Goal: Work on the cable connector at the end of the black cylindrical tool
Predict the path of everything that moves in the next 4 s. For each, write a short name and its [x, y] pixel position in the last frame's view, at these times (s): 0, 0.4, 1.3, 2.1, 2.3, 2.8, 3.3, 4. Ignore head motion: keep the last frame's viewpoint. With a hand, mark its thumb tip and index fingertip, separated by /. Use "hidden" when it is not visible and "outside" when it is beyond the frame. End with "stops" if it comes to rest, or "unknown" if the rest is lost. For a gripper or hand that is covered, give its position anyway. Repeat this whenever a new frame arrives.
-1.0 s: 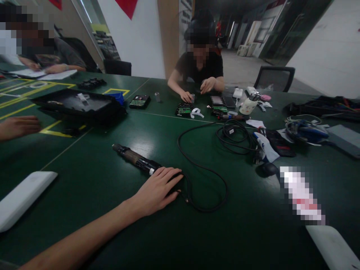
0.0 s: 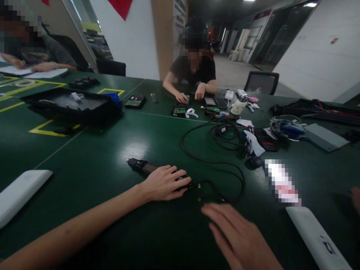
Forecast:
black cylindrical electric screwdriver: [157, 173] [159, 169] [154, 165] stops
black power cable with metal terminals: [227, 164] [226, 163] [218, 151] stops
left hand: [185, 189]/[190, 179] [189, 185]/[195, 177] [185, 175]/[187, 169] stops
right hand: [216, 219]/[204, 203] [214, 187]/[209, 188] [196, 171]/[194, 170] [195, 174]/[191, 172] stops

